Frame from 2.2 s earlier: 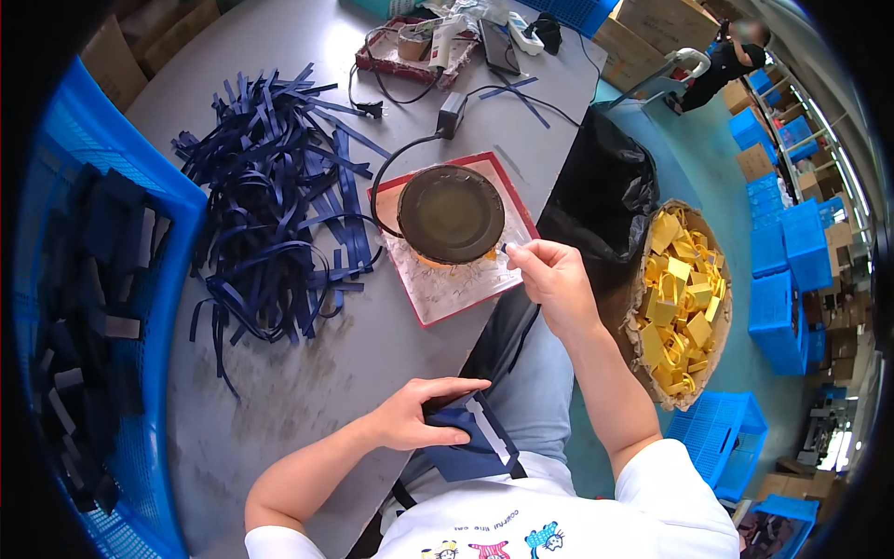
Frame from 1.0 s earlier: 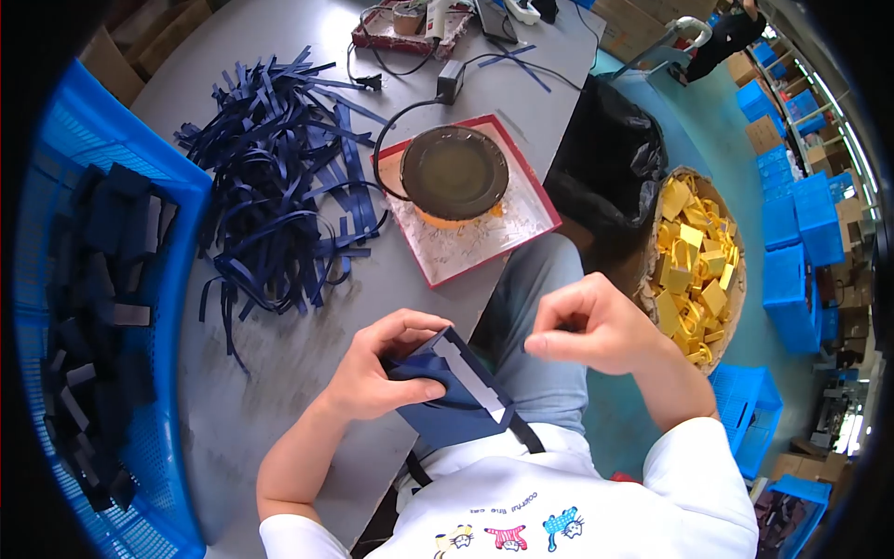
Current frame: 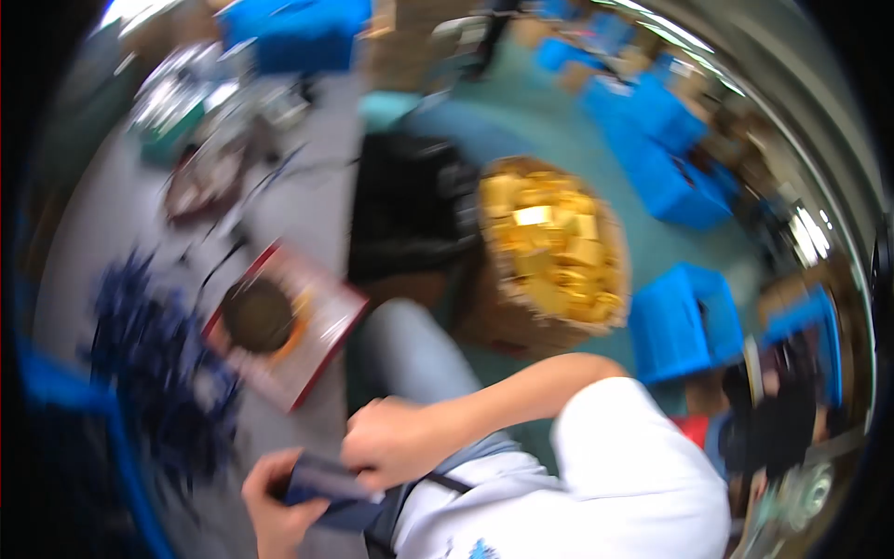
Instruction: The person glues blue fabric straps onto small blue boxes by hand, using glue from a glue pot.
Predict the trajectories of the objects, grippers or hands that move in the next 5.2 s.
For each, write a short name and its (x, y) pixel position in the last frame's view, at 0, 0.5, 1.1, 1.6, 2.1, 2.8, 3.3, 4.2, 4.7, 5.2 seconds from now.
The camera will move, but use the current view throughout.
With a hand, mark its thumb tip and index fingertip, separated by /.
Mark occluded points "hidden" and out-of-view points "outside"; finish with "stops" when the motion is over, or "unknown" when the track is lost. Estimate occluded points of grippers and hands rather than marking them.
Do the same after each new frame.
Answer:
small blue box: (330, 493) hidden hidden (327, 448) (337, 469) (338, 472) (334, 473) (336, 485) (341, 492) (337, 485)
blue fabric strap: hidden hidden (381, 449) (371, 423) (401, 378) (355, 378) (333, 385) (350, 438) (344, 442) (353, 455)
left hand: (329, 501)/(303, 457) (333, 479)/(316, 444) (312, 470)/(289, 436) (314, 465)/(294, 433) (327, 463)/(310, 428) (338, 467)/(318, 433) (333, 467)/(316, 433) (336, 487)/(317, 445) (345, 498)/(324, 455) (335, 487)/(314, 446)
right hand: (375, 475)/(379, 463) (390, 474)/(388, 468) (391, 425)/(404, 448) (378, 406)/(376, 409) (425, 328)/(411, 315) (327, 308)/(327, 317) (287, 319)/(298, 328) (326, 434)/(337, 428) (335, 455)/(343, 448) (316, 390)/(315, 380)

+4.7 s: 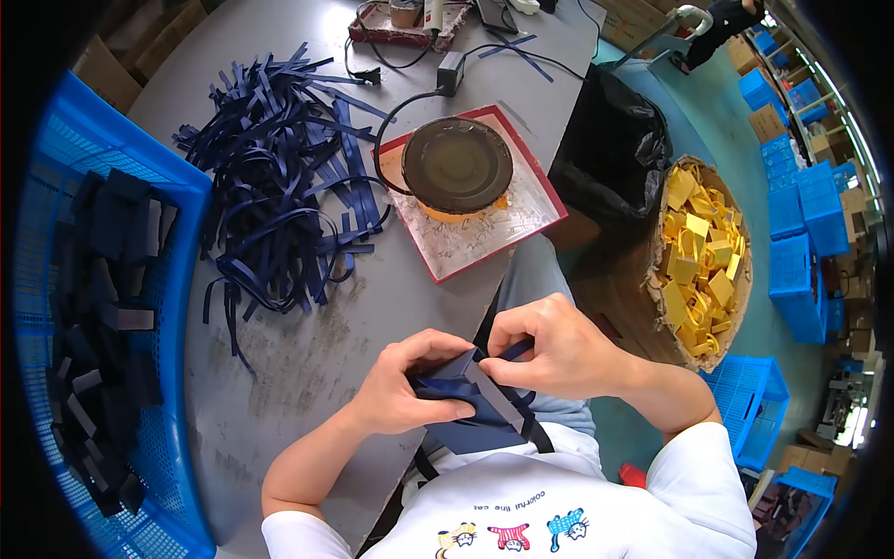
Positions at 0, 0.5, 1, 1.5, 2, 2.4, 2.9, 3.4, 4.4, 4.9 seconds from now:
small blue box: (471, 404) (469, 394) outside hidden hidden hidden hidden hidden hidden hidden
blue fabric strap: (514, 352) (511, 370) (405, 544) hidden hidden hidden hidden hidden hidden hidden
small blue box: hidden hidden hidden hidden hidden hidden (98, 389) (169, 392) (344, 453) (376, 450)
left hand: (473, 413)/(472, 354) (467, 396)/(465, 338) outside/(379, 542) outside (224, 508)/(205, 492) (139, 430)/(108, 418) (125, 391)/(119, 395) (156, 424)/(144, 370) (343, 480)/(320, 426) (387, 545)/(390, 461)
right hand: (495, 363)/(505, 357) (539, 285)/(529, 270) (381, 351)/(386, 345) (368, 352)/(376, 348) (367, 355)/(380, 352) (368, 349)/(378, 349) (367, 358)/(379, 353) (314, 320)/(319, 315) (244, 264)/(241, 253) (131, 358)/(120, 333)

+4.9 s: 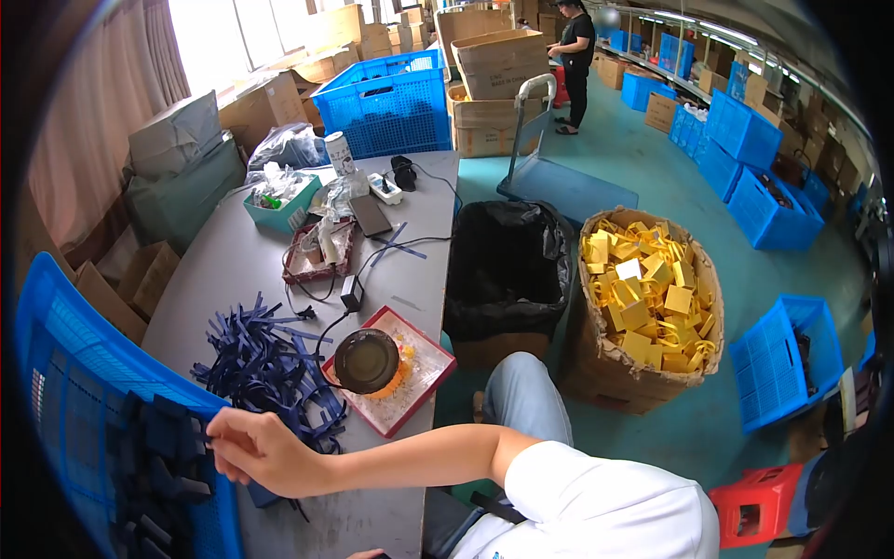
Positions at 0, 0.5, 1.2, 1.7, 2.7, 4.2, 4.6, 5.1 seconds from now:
small blue box: (369, 543) (386, 531) (429, 480) (428, 482) (376, 489) (376, 484) (378, 471) (383, 472)
blue fabric strap: hidden (398, 465) (432, 393) (424, 388) (411, 438) (411, 454) (420, 406) (420, 417)
left hand: outside/(383, 551) (388, 542)/(359, 497) (430, 493)/(419, 455) (428, 495)/(418, 457) (372, 493)/(362, 454) (373, 488)/(357, 450) (373, 468)/(362, 442) (380, 471)/(371, 445)
right hand: (221, 447)/(217, 442) (384, 451)/(380, 458) (412, 372)/(421, 383) (395, 359)/(406, 368) (401, 458)/(412, 457) (410, 441)/(410, 454) (447, 336)/(435, 344) (400, 360)/(407, 372)

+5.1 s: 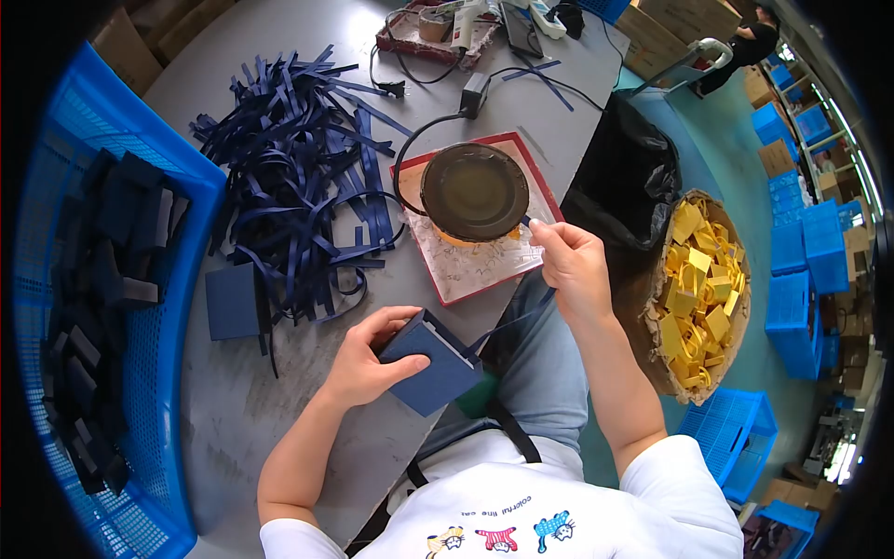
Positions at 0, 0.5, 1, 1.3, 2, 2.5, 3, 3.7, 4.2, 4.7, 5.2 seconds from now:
small blue box: (430, 363) (429, 363) (437, 391) (448, 424) (448, 422) (453, 405) (394, 484) (403, 469) (411, 442) (454, 413) (452, 416)
blue fabric strap: (525, 312) (520, 305) (538, 359) (507, 372) (497, 367) (443, 308) (372, 491) (394, 479) (403, 491) (429, 437) (428, 440)
blue fabric strap: hidden hidden hidden hidden hidden hidden hidden (306, 337) (441, 379) (547, 308) (532, 289)
left hand: (430, 363)/(424, 313) (429, 361)/(424, 313) (433, 392)/(434, 329) (446, 434)/(453, 365) (449, 430)/(453, 364) (413, 407)/(402, 337) (387, 469)/(443, 446) (401, 458)/(433, 423) (402, 449)/(415, 336) (449, 406)/(466, 351) (450, 411)/(468, 364)
right hand: (540, 221)/(539, 242) (521, 217)/(525, 236) (510, 316)/(519, 326) (482, 387)/(493, 385) (479, 380)/(484, 352) (504, 416)/(510, 405) (406, 393)/(408, 384) (340, 312)/(346, 316) (455, 380)/(447, 390) (537, 244)/(533, 264) (518, 220)/(522, 241)

